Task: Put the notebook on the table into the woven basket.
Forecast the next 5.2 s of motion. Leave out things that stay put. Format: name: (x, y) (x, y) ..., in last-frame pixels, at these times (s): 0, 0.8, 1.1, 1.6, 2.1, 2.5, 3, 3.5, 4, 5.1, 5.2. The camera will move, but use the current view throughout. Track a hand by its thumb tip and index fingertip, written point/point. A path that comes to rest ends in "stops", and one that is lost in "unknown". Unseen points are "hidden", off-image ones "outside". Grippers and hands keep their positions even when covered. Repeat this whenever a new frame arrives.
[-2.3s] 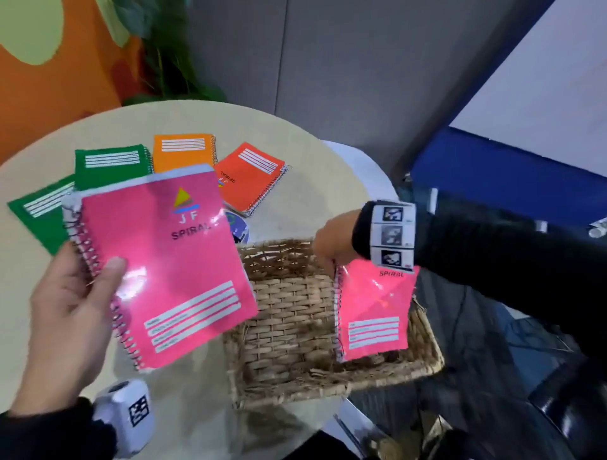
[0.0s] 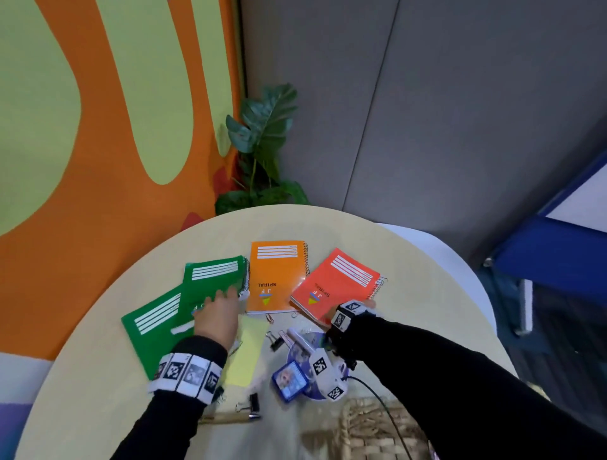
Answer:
red-orange spiral notebook: (336, 286) hidden hidden (473, 419) (473, 419) (473, 419) (473, 419) (473, 419) (473, 419) hidden hidden
green spiral notebook: (212, 287) (245, 399) outside hidden outside outside outside stops
green spiral notebook: (156, 327) (156, 327) (156, 327) (156, 327) (156, 327) (175, 332) (177, 331) (159, 363) (200, 314) outside outside
orange spiral notebook: (278, 276) (278, 276) (278, 276) (278, 276) (278, 276) (278, 276) (278, 276) (271, 275) (288, 250) outside outside
left hand: (221, 313)/(229, 293) outside/(166, 436) unknown

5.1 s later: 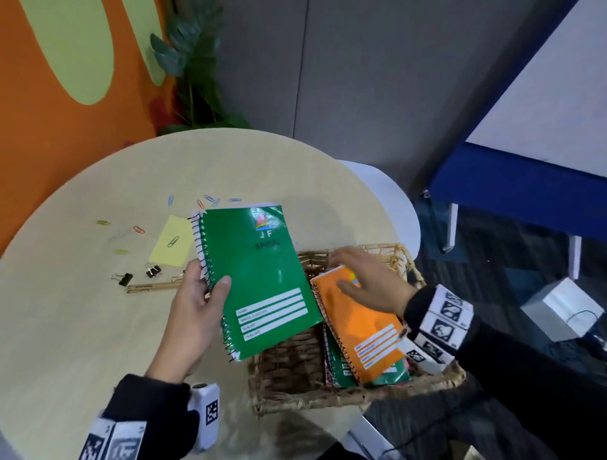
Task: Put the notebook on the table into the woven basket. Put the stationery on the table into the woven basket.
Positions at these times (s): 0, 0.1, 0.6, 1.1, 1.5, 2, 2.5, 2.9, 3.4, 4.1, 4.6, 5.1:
green spiral notebook: (258, 280) (292, 278) (375, 321) (367, 327) (356, 324) stops
orange spiral notebook: (360, 322) (330, 276) stops
small blue box with picture: (215, 258) (215, 258) (215, 258) (215, 258) (222, 258) (196, 263) (211, 278) (260, 277) (269, 292) (280, 312) stops
white marker with black cap: (235, 239) (235, 239) (235, 239) (235, 239) (235, 239) (237, 242) (277, 256) (293, 295) (309, 334) stops
wooden pen: (154, 286) (154, 286) (154, 286) (154, 286) (154, 286) (154, 286) (154, 286) (154, 286) (154, 286) (164, 293) (172, 298) (142, 315)
black binder clip: (153, 271) (153, 271) (153, 271) (153, 271) (153, 271) (153, 271) (153, 271) (153, 271) (153, 271) (153, 271) (153, 271) (205, 294)
left hand: (230, 274)/(230, 254) (263, 270)/(261, 248) (338, 321)/(336, 325) (265, 261)/(266, 263) (224, 270)/(213, 247) (205, 265)/(191, 241) (223, 287)/(212, 262) (265, 293)/(259, 256) (301, 312)/(296, 302) (192, 254)/(199, 250) (151, 299)/(161, 284) (137, 320)/(136, 319)
right hand: (336, 284)/(324, 265) (334, 272)/(334, 249) (389, 313)/(388, 306) (370, 307)/(380, 305) (251, 205)/(258, 207) (224, 236)/(227, 230) (277, 257)/(289, 266) (302, 317)/(301, 303) (330, 311)/(348, 316) (294, 250)/(302, 257) (158, 245)/(165, 244) (156, 267)/(160, 266)

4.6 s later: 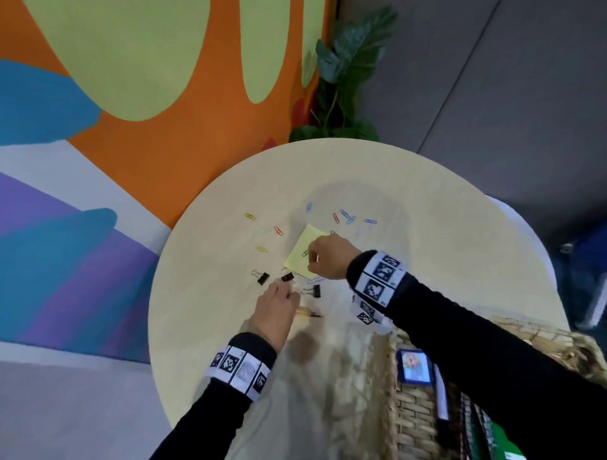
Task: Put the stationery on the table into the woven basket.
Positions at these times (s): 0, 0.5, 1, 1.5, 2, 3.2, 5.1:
wooden pen: (302, 311) (282, 325) (380, 299) (422, 385) hidden hidden hidden
black binder clip: (287, 277) (340, 322) (418, 390) (411, 409) hidden hidden hidden
left hand: (286, 308)/(294, 294) (278, 330)/(277, 328) (387, 310)/(381, 303) (445, 357)/(435, 357) (426, 381)/(421, 378) (266, 276)/(265, 274) (464, 425)/(451, 401)
right hand: (310, 262)/(313, 260) (293, 275)/(295, 275) (426, 396)/(418, 388) (455, 393)/(456, 386) (560, 407)/(555, 400) (309, 286)/(312, 275) (497, 385)/(498, 387)

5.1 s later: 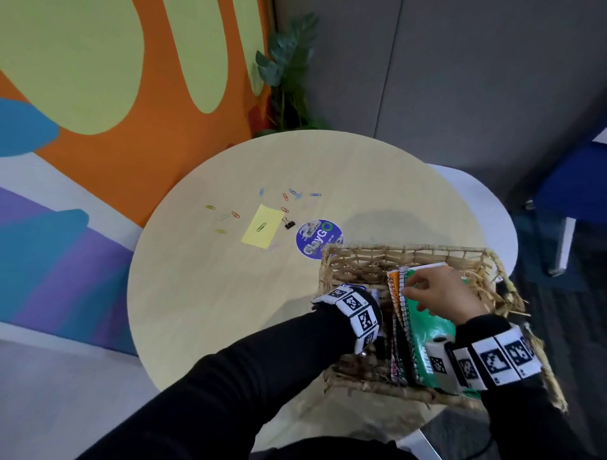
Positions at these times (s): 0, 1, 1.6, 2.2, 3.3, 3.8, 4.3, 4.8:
green paper clip: (261, 227) hidden (261, 203) hidden hidden hidden hidden hidden
yellow paper clip: (221, 231) (220, 229) (223, 232) (258, 217) hidden hidden hidden hidden
white paper clip: hidden hidden hidden hidden hidden hidden (226, 214) (214, 226)
left hand: (377, 323)/(373, 313) (210, 230)/(216, 228) (216, 232)/(219, 231) (253, 214)/(252, 215) (353, 329)/(351, 327) (239, 225)/(245, 224) (219, 215)/(218, 216) (210, 229)/(210, 230)
right hand: (401, 290)/(405, 292) (259, 223)/(258, 223) (264, 203)/(265, 202) (345, 329)/(347, 331) (394, 313)/(396, 317) (311, 206)/(308, 211) (241, 204)/(240, 210) (233, 211)/(238, 214)

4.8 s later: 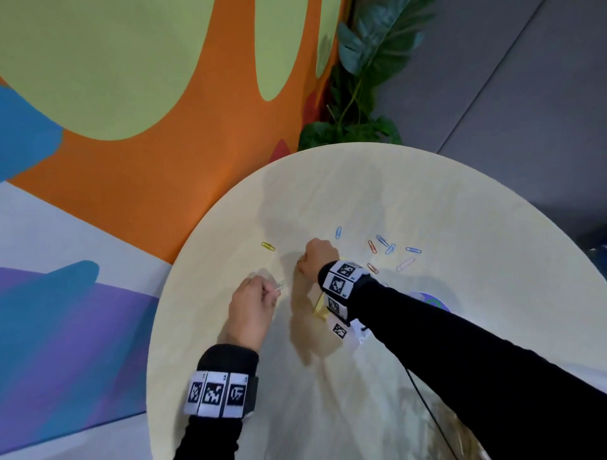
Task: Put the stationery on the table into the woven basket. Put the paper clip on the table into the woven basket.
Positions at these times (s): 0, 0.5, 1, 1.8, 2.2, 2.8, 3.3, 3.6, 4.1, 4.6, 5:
yellow sticky note pad: (322, 305) (322, 305) (322, 305) (322, 305) (322, 305) (322, 305) (341, 300) (341, 301) (420, 303) (521, 401) (518, 409)
white paper clip: (279, 287) (326, 343) (516, 455) hidden hidden hidden hidden hidden hidden hidden hidden
red paper clip: (302, 260) (378, 291) hidden hidden hidden hidden hidden hidden hidden hidden hidden
yellow paper clip: (268, 247) (268, 247) (268, 247) (268, 247) (268, 247) (269, 251) (270, 246) (274, 264) (375, 391) outside hidden
left hand: (274, 291)/(273, 293) (325, 347)/(327, 348) outside outside outside (269, 257)/(272, 249) (264, 248)/(268, 250) (272, 266)/(274, 267) (383, 407)/(389, 408) outside outside
right hand: (302, 262)/(309, 267) (387, 293)/(377, 283) outside outside outside (399, 303)/(389, 297) (361, 287)/(327, 264) (360, 292)/(330, 266) (456, 294)/(440, 279) (571, 413)/(556, 405) (578, 436)/(562, 403)

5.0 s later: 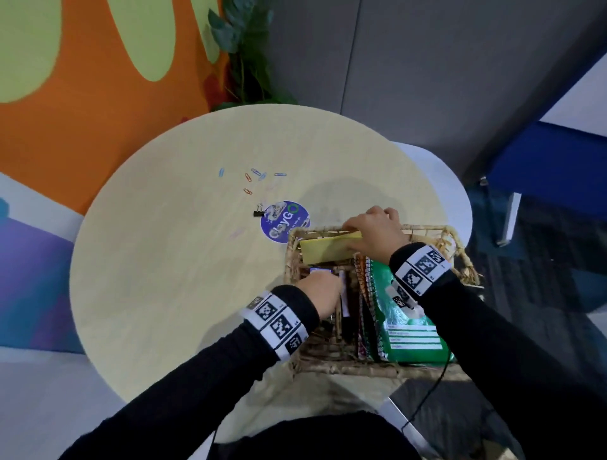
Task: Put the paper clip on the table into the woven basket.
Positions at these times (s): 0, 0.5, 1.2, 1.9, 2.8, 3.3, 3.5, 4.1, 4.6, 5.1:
pink paper clip: (237, 233) (237, 233) (239, 230) (240, 226) (300, 271) hidden hidden hidden hidden hidden
red paper clip: (248, 191) (248, 191) (248, 191) (248, 191) (248, 191) (248, 191) (248, 191) (248, 191) (249, 191) (242, 203)
left hand: (322, 294)/(325, 297) (341, 311)/(330, 311) (238, 232)/(233, 234) (231, 229)/(233, 231) (295, 268)/(294, 267) (333, 313)/(335, 304) (341, 327)/(341, 313) (247, 185)/(248, 184) (249, 192)/(246, 192) (242, 204)/(239, 206)
right hand: (345, 241)/(344, 229) (361, 247)/(361, 238) (285, 188)/(281, 189) (260, 213)/(259, 214) (322, 289)/(318, 287) (362, 270)/(359, 265) (367, 278)/(367, 277) (310, 169)/(308, 171) (274, 190)/(273, 194) (265, 200)/(265, 202)

